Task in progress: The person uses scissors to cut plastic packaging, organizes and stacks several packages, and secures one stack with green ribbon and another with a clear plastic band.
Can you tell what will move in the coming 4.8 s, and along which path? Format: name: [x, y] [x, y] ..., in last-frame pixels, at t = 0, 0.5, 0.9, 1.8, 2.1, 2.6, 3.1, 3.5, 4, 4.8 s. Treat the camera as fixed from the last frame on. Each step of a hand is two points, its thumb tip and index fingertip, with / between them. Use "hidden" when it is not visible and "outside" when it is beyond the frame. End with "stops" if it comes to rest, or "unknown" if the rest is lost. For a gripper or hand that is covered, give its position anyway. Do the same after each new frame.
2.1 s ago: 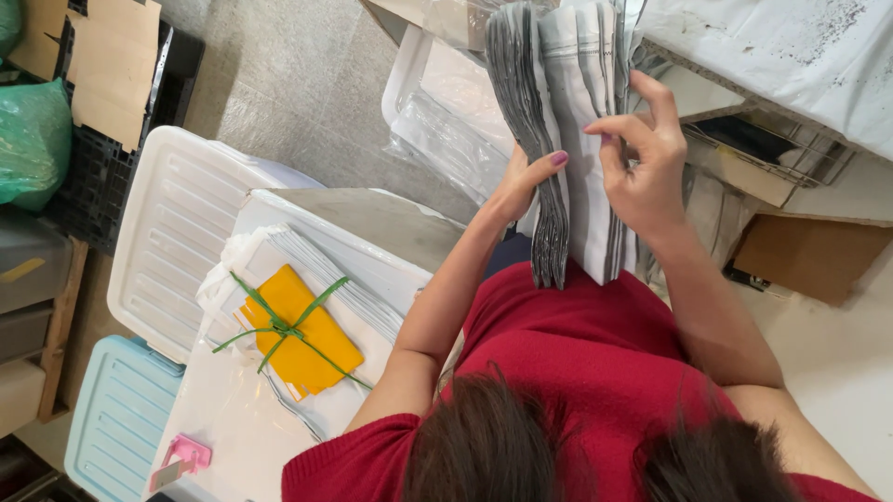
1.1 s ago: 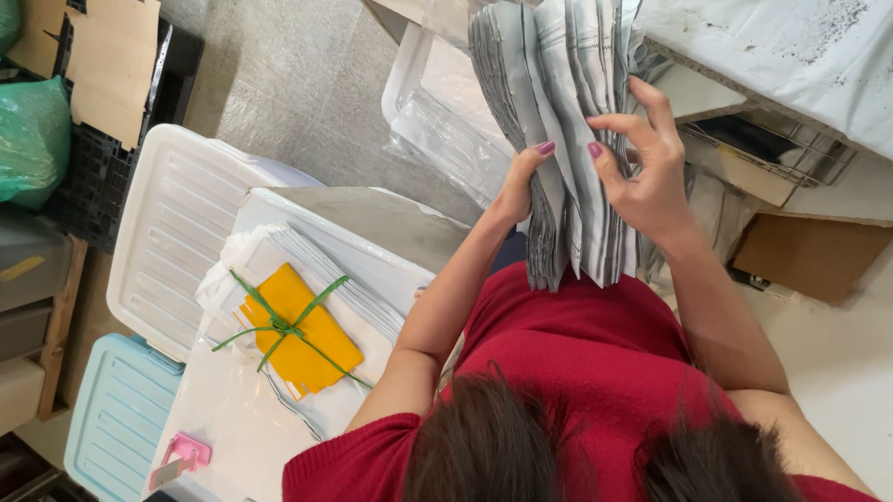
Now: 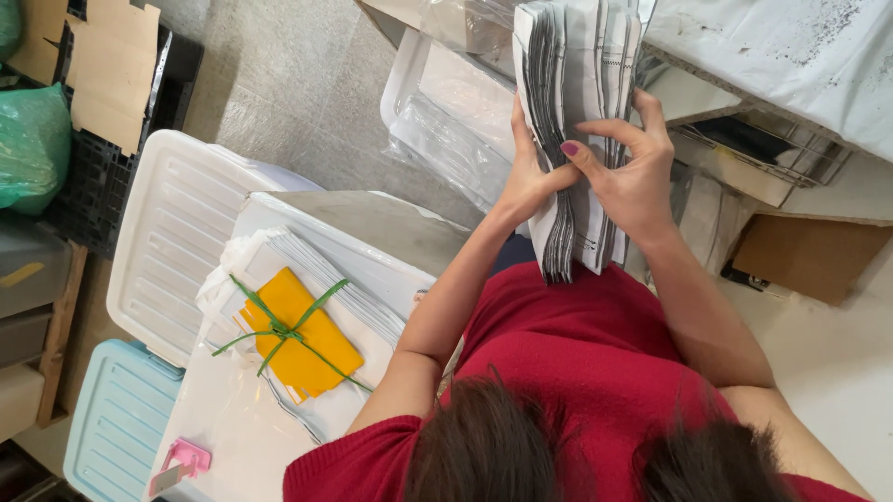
stack of white foil pouches: [575, 132] [580, 135] [581, 138] [583, 136] [584, 137] [583, 138] [587, 139] [590, 139] [588, 139] [596, 142]
left hand: [579, 164]/[520, 88] [571, 170]/[545, 110] [573, 173]/[549, 122] [580, 171]/[543, 95] [582, 171]/[550, 107] [579, 173]/[541, 93] [578, 171]/[550, 102] [583, 172]/[542, 89] [586, 175]/[550, 99] [579, 177]/[549, 79]
right hand: [567, 142]/[582, 128] [601, 134]/[603, 120] [571, 150]/[589, 133] [567, 147]/[581, 128] [577, 140]/[585, 127] [577, 148]/[578, 128] [581, 147]/[594, 121] [583, 151]/[589, 139] [614, 145]/[600, 140] [571, 160]/[591, 128]

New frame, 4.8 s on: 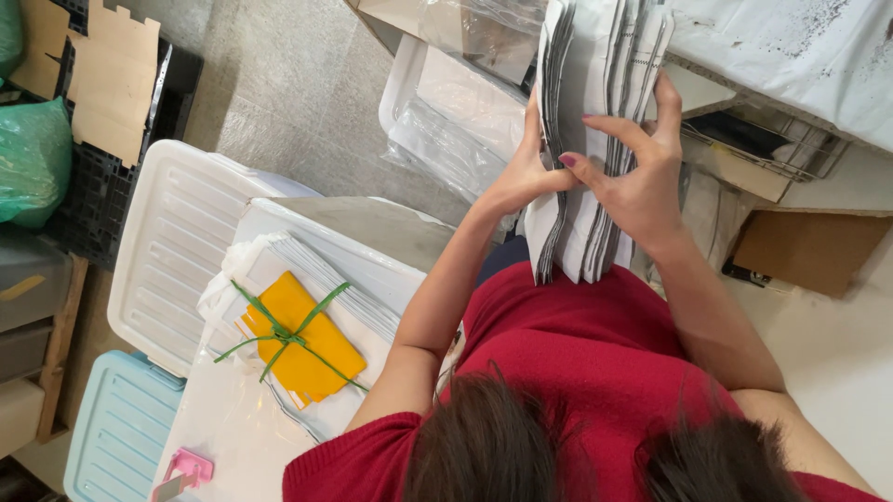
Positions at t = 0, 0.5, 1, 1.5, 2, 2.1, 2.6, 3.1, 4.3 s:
left hand: [575, 170]/[544, 75] [576, 172]/[545, 83] [581, 170]/[537, 75] [584, 174]/[546, 80] [573, 169]/[554, 96] [571, 168]/[553, 96] [587, 174]/[545, 82] [578, 175]/[546, 83] [575, 170]/[553, 95]
right hand: [567, 153]/[586, 121] [576, 149]/[589, 121] [573, 148]/[583, 133] [571, 147]/[591, 128] [579, 144]/[594, 126] [581, 144]/[595, 126] [598, 141]/[585, 137] [572, 149]/[587, 128] [577, 145]/[590, 127]

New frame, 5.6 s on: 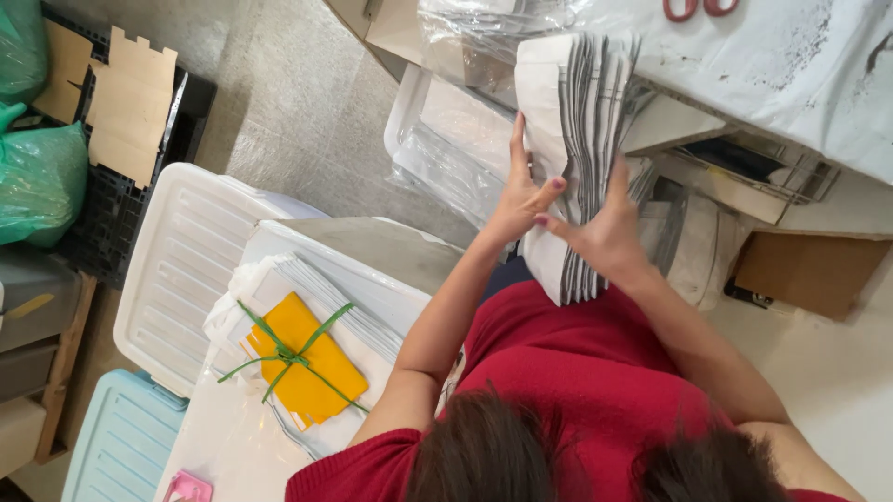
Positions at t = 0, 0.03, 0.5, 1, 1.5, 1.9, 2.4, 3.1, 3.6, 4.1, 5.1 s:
stack of white foil pouches: [572, 165] [570, 165] [648, 86] outside [615, 5] stops
stack of white foil pouches: [481, 10] [481, 10] [481, 10] [481, 10] [481, 10] outside [475, 5] [478, 6] outside outside outside
clear plastic packaging bag: [474, 39] [474, 39] [474, 39] outside outside outside outside outside outside outside outside
left hand: [567, 174]/[515, 107] [568, 174]/[514, 106] [501, 106]/[512, 77] [473, 26]/[479, 25] [498, 30]/[491, 32] outside/[469, 20] [477, 42]/[425, 48] [434, 57]/[425, 56] [447, 61]/[426, 38] [440, 18]/outside outside
right hand: [547, 211]/[615, 151] [542, 217]/[599, 162] [643, 114]/[680, 58] outside [526, 68]/[516, 67] [531, 80]/[532, 20] [531, 79]/[532, 49] [515, 68]/[516, 73] [488, 45]/[540, 7] [493, 40]/outside outside

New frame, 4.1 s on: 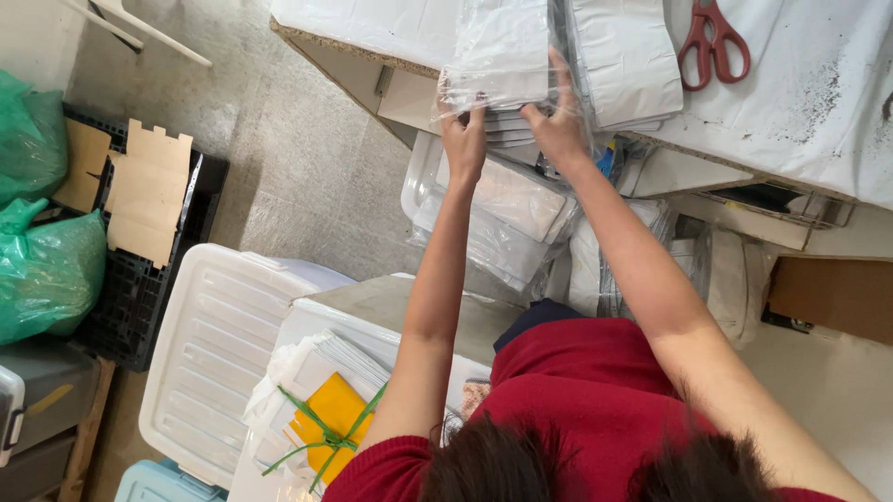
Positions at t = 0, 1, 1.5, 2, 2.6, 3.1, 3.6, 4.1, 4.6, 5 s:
stack of white foil pouches: [502, 64] [509, 59] [500, 75] [542, 204] [562, 246] [578, 234] [580, 231] [582, 230] [581, 228] [592, 235]
clear plastic packaging bag: [516, 72] [530, 13] [561, 186] [561, 186] [561, 186] [561, 186] [561, 186] hidden hidden hidden
left hand: [475, 97]/[453, 80] [475, 62]/[469, 68] [466, 79]/[466, 75] [554, 186]/[488, 166] [570, 232]/[562, 204] [590, 233]/[558, 182] [574, 231]/[572, 198] [548, 221]/[550, 205] [543, 222]/[547, 220] [591, 241]/[579, 191]
right hand: [527, 112]/[555, 47] [516, 44]/[556, 47] [508, 72]/[504, 74] [543, 248]/[552, 193] [562, 292]/[570, 214] [605, 253]/[592, 222] [630, 234]/[632, 212] [598, 275]/[627, 209] [632, 256]/[647, 203] [599, 281]/[606, 228]

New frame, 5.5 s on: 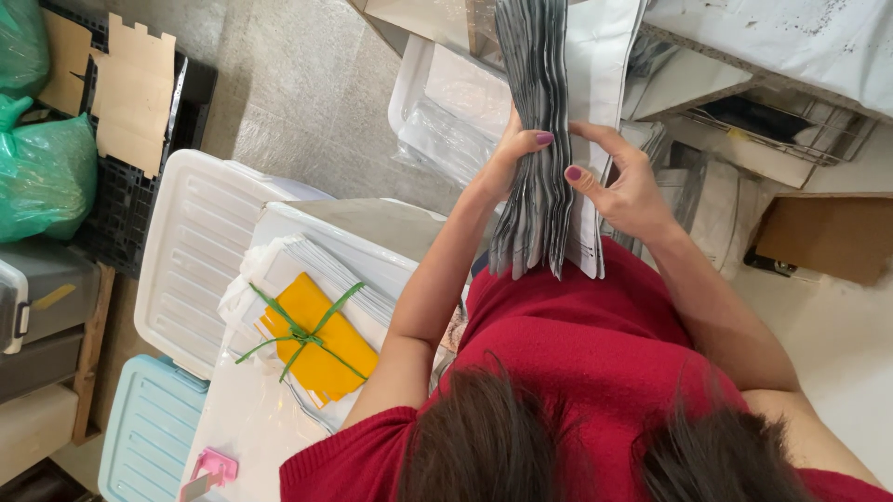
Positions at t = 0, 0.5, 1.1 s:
left hand: [546, 134]/[544, 86] [528, 141]/[534, 110] [527, 129]/[538, 127]
right hand: [564, 169]/[569, 124] [599, 147]/[605, 91] [569, 163]/[600, 131]

